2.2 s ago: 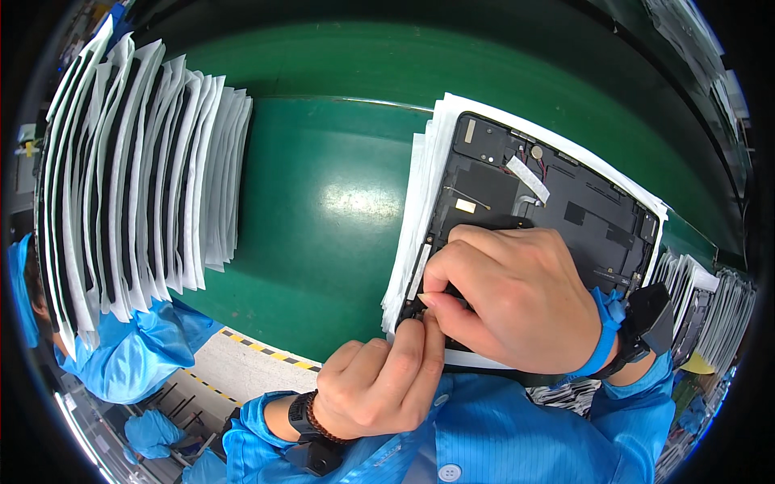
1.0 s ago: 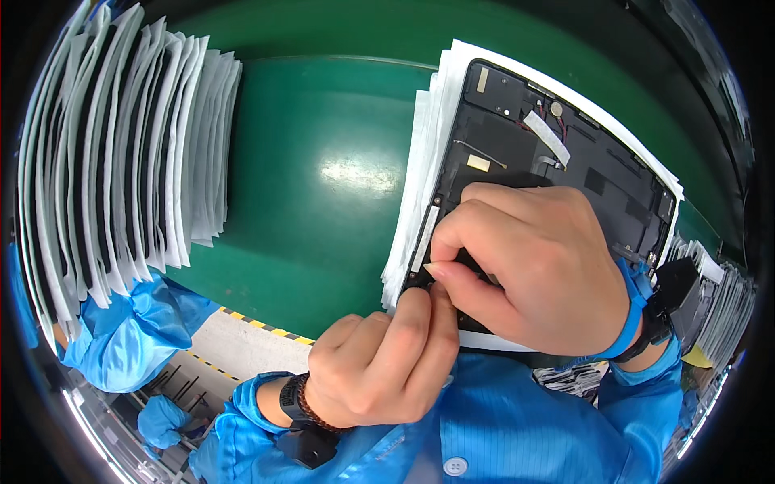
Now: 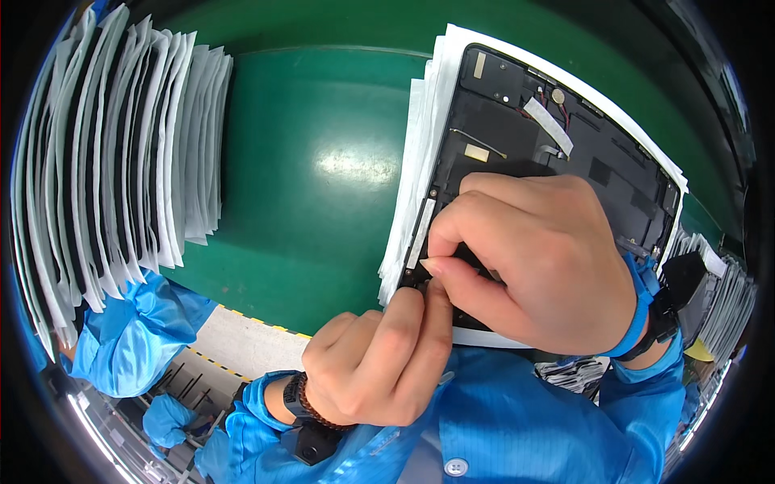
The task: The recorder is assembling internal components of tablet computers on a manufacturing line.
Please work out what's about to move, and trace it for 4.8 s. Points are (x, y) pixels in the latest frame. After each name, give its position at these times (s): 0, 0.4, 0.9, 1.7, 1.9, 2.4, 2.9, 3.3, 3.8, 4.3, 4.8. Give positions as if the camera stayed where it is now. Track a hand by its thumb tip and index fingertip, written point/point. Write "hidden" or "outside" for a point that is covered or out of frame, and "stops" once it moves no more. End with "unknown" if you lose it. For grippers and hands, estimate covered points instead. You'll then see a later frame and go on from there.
short white tape strip: hidden hidden hidden hidden hidden hidden hidden hidden (464, 270) (444, 256) (441, 242)
left hand: (410, 318)/(435, 282) (407, 316)/(432, 281) (407, 317)/(432, 283) (408, 316)/(431, 279) (408, 317)/(420, 292) (383, 317)/(398, 298) (356, 288)/(401, 276) (377, 301)/(414, 273) (391, 296)/(423, 247) (399, 319)/(402, 290) (372, 286)/(391, 257)
right hand: (451, 256)/(460, 252) (449, 250)/(461, 245) (448, 253)/(459, 248) (448, 247)/(457, 246) (448, 247)/(454, 246) (444, 249)/(455, 245) (459, 243)/(464, 241) (448, 250)/(456, 246) (532, 229)/(532, 225) (490, 270)/(479, 262) (481, 262)/(488, 253)

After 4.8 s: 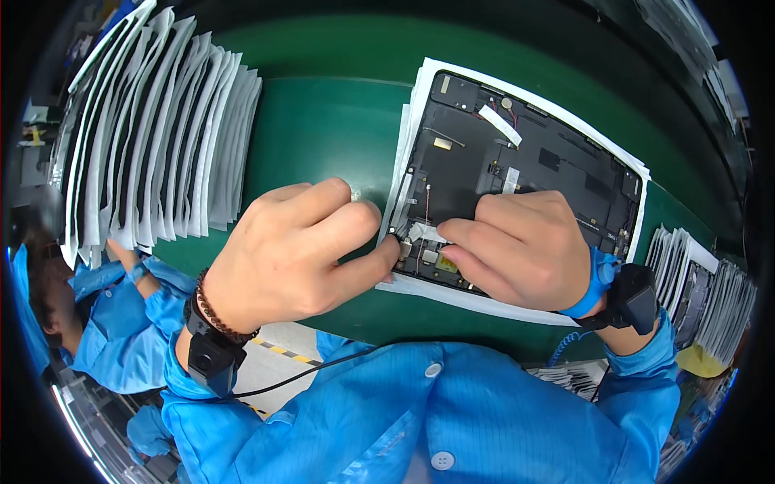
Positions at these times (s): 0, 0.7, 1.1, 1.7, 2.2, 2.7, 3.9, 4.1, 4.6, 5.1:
left hand: (369, 274)/(385, 244) (364, 274)/(395, 231) (364, 275)/(393, 229) (392, 278)/(360, 234) (383, 268)/(373, 228) (426, 124)/(412, 102) (444, 61)/(434, 71) (443, 69)/(438, 71) (456, 78)/(440, 76) (470, 81)/(452, 86)
right hand: (460, 251)/(464, 240) (460, 254)/(454, 239) (461, 263)/(440, 244) (459, 260)/(421, 235) (450, 258)/(416, 233) (626, 222)/(633, 190) (617, 237)/(635, 201) (613, 239)/(634, 204) (604, 234)/(628, 203) (599, 230)/(622, 201)

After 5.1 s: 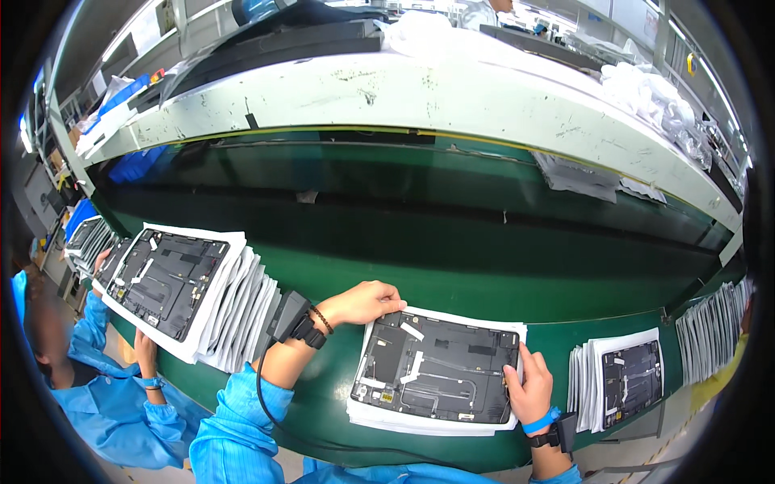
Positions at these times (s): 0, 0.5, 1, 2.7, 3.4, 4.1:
left hand: (403, 306)/(395, 309) (401, 305)/(394, 305) (393, 307)/(395, 305) (414, 302)/(387, 314) (414, 316)/(406, 314) (457, 323)/(433, 320)

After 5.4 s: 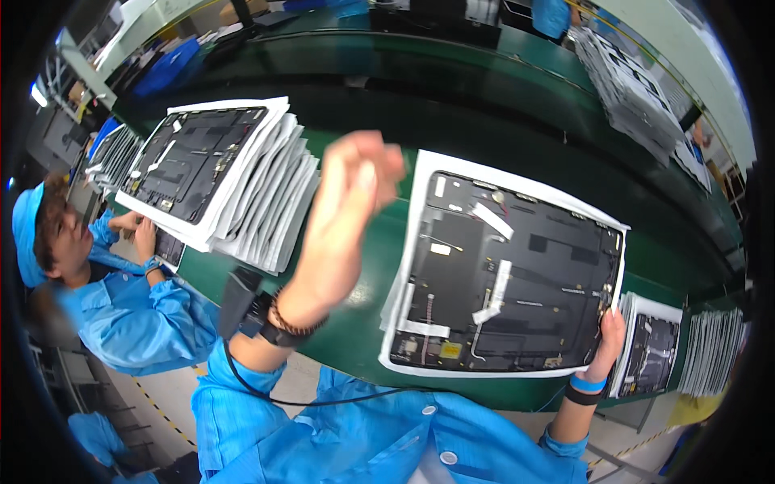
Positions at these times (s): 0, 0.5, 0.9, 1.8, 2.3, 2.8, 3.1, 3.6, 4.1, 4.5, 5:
black tablet chassis with white protective sheet: (515, 278) (487, 284) (482, 289) (445, 282) (240, 157) (214, 127) (219, 130) (224, 137) (239, 130) (204, 146) (204, 146)
left hand: (375, 164)/(405, 146) (369, 286)/(403, 264) (357, 307)/(384, 274) (295, 326)/(311, 263) (110, 171)/(128, 143) (145, 131)/(152, 127) (149, 134)/(152, 128) (149, 139)/(155, 133) (150, 142)/(154, 135) (140, 150)/(143, 122) (190, 221)/(188, 187)
right hand: (608, 315)/(600, 296) (620, 311)/(599, 292) (625, 319)/(603, 294) (608, 338)/(597, 300) (371, 196)/(371, 149) (242, 154)/(248, 158) (243, 158)/(250, 159) (235, 173)/(251, 160) (271, 173)/(305, 142) (653, 366)/(644, 284) (541, 340)/(537, 307)

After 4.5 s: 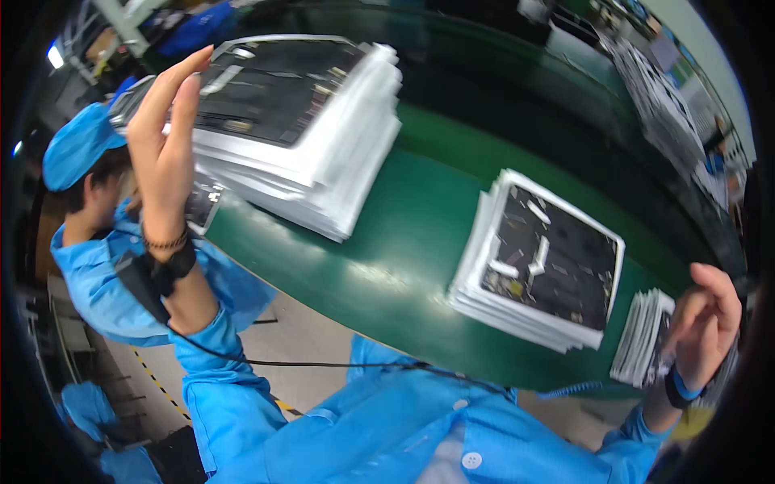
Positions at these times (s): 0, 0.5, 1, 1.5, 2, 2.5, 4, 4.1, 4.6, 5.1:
left hand: (195, 80)/(200, 53) (247, 169)/(251, 129) (227, 154)/(236, 126) (221, 155)/(223, 132) (217, 154)/(214, 138) (216, 158)/(222, 135) (220, 143)/(223, 146) (221, 142)/(226, 146) (228, 141)/(232, 146) (229, 141)/(231, 146)
right hand: (705, 321)/(691, 258) (601, 314)/(596, 283) (586, 302)/(581, 280) (579, 308)/(575, 285) (573, 315)/(569, 292) (567, 319)/(563, 296) (453, 170)/(455, 149) (412, 110)/(413, 102) (375, 74)/(375, 64) (367, 75)/(373, 69)

